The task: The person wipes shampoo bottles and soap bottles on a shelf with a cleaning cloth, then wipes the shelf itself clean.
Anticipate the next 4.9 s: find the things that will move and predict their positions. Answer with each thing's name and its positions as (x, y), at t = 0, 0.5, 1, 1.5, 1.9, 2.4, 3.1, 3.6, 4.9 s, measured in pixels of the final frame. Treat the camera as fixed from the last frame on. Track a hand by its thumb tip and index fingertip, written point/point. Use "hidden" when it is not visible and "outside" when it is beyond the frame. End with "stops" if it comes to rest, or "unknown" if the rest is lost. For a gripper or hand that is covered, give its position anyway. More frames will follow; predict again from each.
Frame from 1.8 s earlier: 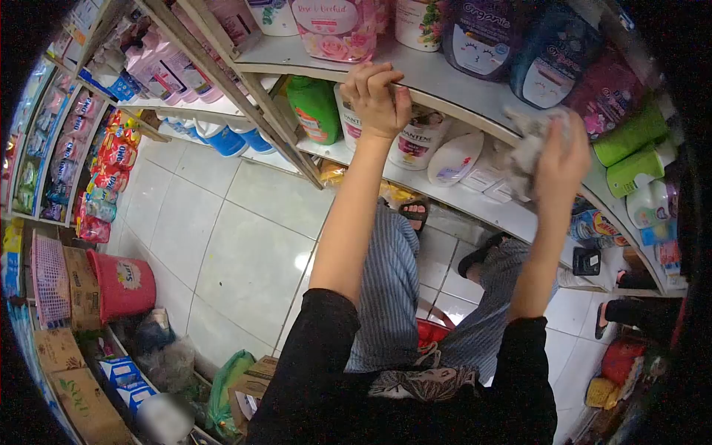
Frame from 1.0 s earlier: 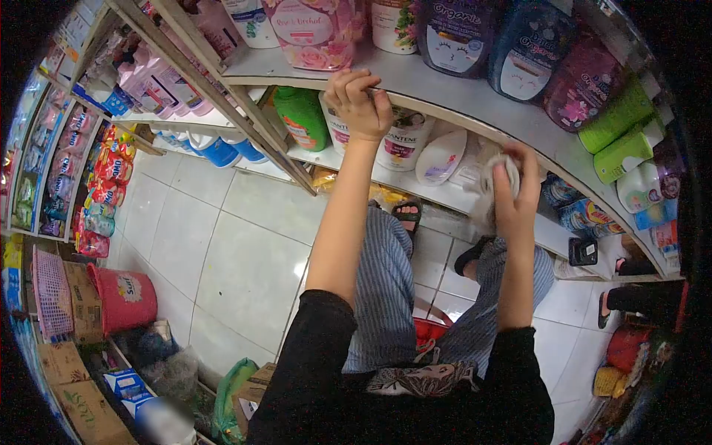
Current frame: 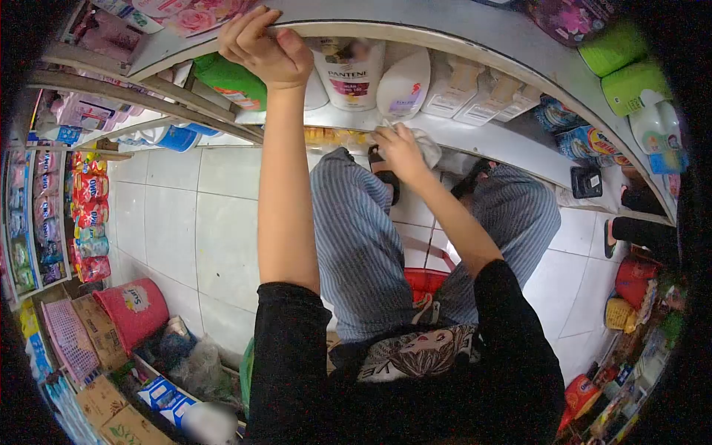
grey-white cleaning cloth: (418, 146) (476, 156) (514, 168) (513, 166) (474, 152) (470, 150) (508, 183) (487, 199) (479, 201)
left hand: (286, 28)/(273, 14) (290, 26)/(276, 13) (286, 26)/(274, 13) (289, 26)/(276, 14) (287, 26)/(275, 13) (351, 85)/(314, 68) (430, 142)/(429, 132) (430, 144)/(429, 134) (429, 154)/(430, 139)
right hand: (382, 149)/(374, 137) (455, 161)/(446, 148) (508, 172)/(508, 162) (507, 171)/(503, 160) (458, 155)/(451, 148) (446, 153)/(439, 145) (508, 162)/(514, 159) (478, 184)/(481, 163) (474, 180)/(485, 154)

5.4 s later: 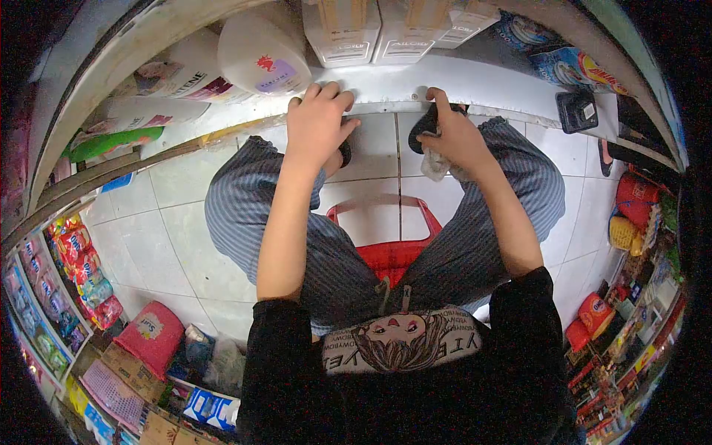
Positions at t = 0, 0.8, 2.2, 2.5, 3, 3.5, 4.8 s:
grey-white cleaning cloth: (437, 162) (437, 165) (426, 160) (420, 161) (422, 162) (424, 167) outside
left hand: (353, 122)/(345, 108) (352, 122)/(344, 106) (352, 125)/(339, 116) (352, 126)/(339, 116) (355, 128)/(341, 118) (356, 130)/(343, 119) (134, 178)/(72, 192)
right hand: (424, 136)/(432, 96) (426, 142)/(431, 99) (413, 136)/(418, 98) (406, 138)/(410, 97) (411, 135)/(418, 95) (411, 142)/(419, 102) unknown

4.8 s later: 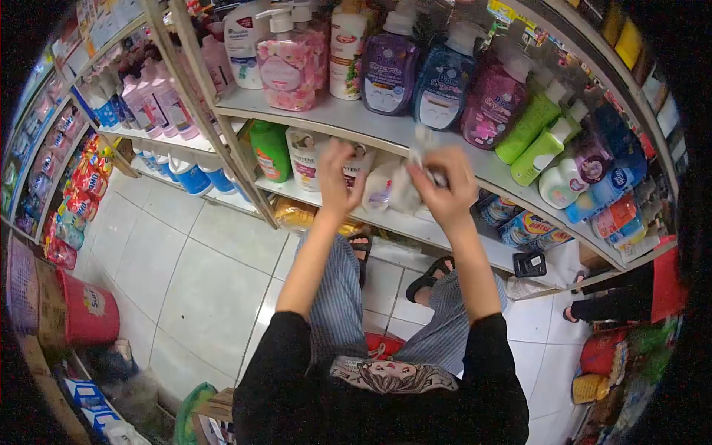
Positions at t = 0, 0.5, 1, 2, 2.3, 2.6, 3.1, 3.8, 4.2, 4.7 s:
grey-white cleaning cloth: (421, 167) (395, 138) (498, 195) (414, 154) (429, 155) (472, 175) (520, 199) (434, 171) (453, 164) (520, 194)
left hand: (361, 172)/(351, 150) (346, 143)/(341, 118) (353, 141)/(342, 120) (350, 132)/(342, 117) (356, 137)/(346, 118) (360, 139)/(347, 118) stops
right hand: (407, 169)/(425, 163) (354, 132)/(364, 129) (492, 181)/(503, 184) (352, 124)/(361, 124) (362, 141)/(374, 136) (416, 157)/(427, 150) (486, 170)/(495, 175) (380, 140)/(389, 139) (396, 158)/(407, 153) (469, 181)/(480, 175)

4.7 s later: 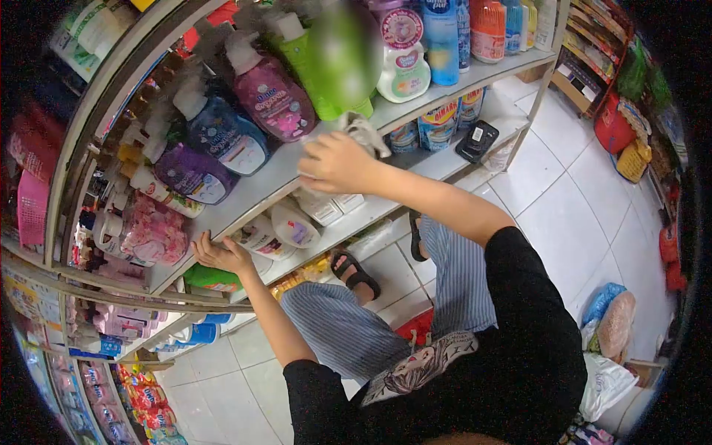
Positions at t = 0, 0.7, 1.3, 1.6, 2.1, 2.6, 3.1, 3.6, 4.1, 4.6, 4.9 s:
grey-white cleaning cloth: (358, 136) (356, 157) (286, 192) (308, 160) (374, 139) (305, 177) (364, 140) (332, 167) (329, 173) (336, 171) (319, 179)
right hand: (307, 182)/(308, 168) (292, 174)/(300, 170) (232, 220)/(234, 209) (265, 215)/(268, 203) (310, 169)/(317, 158) (246, 211)/(251, 205) (320, 155)/(328, 149) (278, 187)/(282, 182) (268, 183)/(275, 180) (276, 176)/(282, 174) (263, 201)/(263, 194)

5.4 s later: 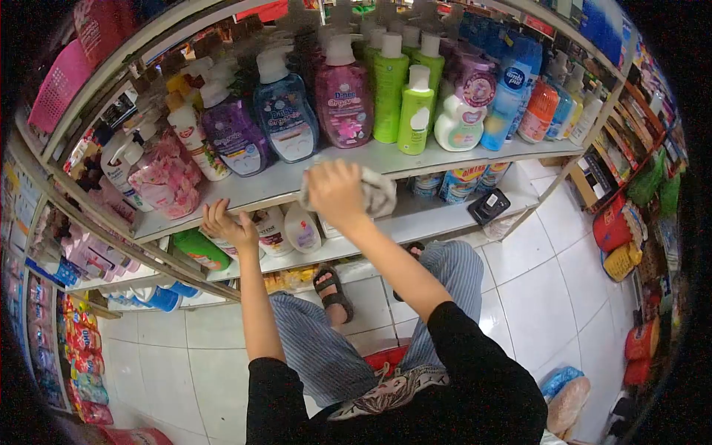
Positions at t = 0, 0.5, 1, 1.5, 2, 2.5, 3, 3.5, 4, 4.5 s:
grey-white cleaning cloth: (367, 192) (425, 182) (393, 191) (371, 194) (440, 176) (355, 201) (363, 191) (392, 193) (330, 201) (385, 187)
right hand: (309, 176)/(318, 177) (383, 168)/(390, 167) (330, 180)/(335, 169) (320, 184)/(324, 179) (415, 161)/(419, 163) (300, 191)/(300, 183) (359, 184)/(356, 174) (340, 177)/(343, 164) (281, 202)/(273, 187) (381, 165)/(379, 157)

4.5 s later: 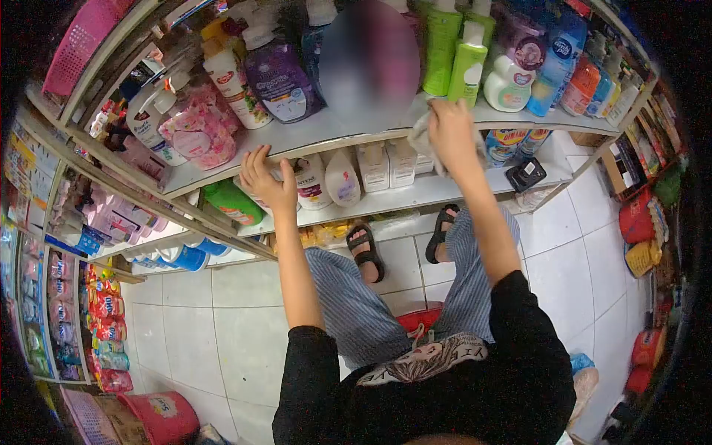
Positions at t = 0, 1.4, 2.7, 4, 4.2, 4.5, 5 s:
grey-white cleaning cloth: (436, 139) (439, 133) (395, 142) (425, 217) (431, 225) (457, 208) (469, 206)
left hand: (285, 158)/(268, 147) (283, 159)/(266, 146) (284, 158)/(266, 146) (408, 221)/(410, 214) (411, 210)/(412, 206) unknown
right hand: (434, 116)/(431, 108) (438, 128)/(431, 114) (380, 134)/(370, 118) (444, 189)/(439, 175) (434, 236)/(437, 210) (453, 204)/(457, 194) (466, 200)/(470, 190)

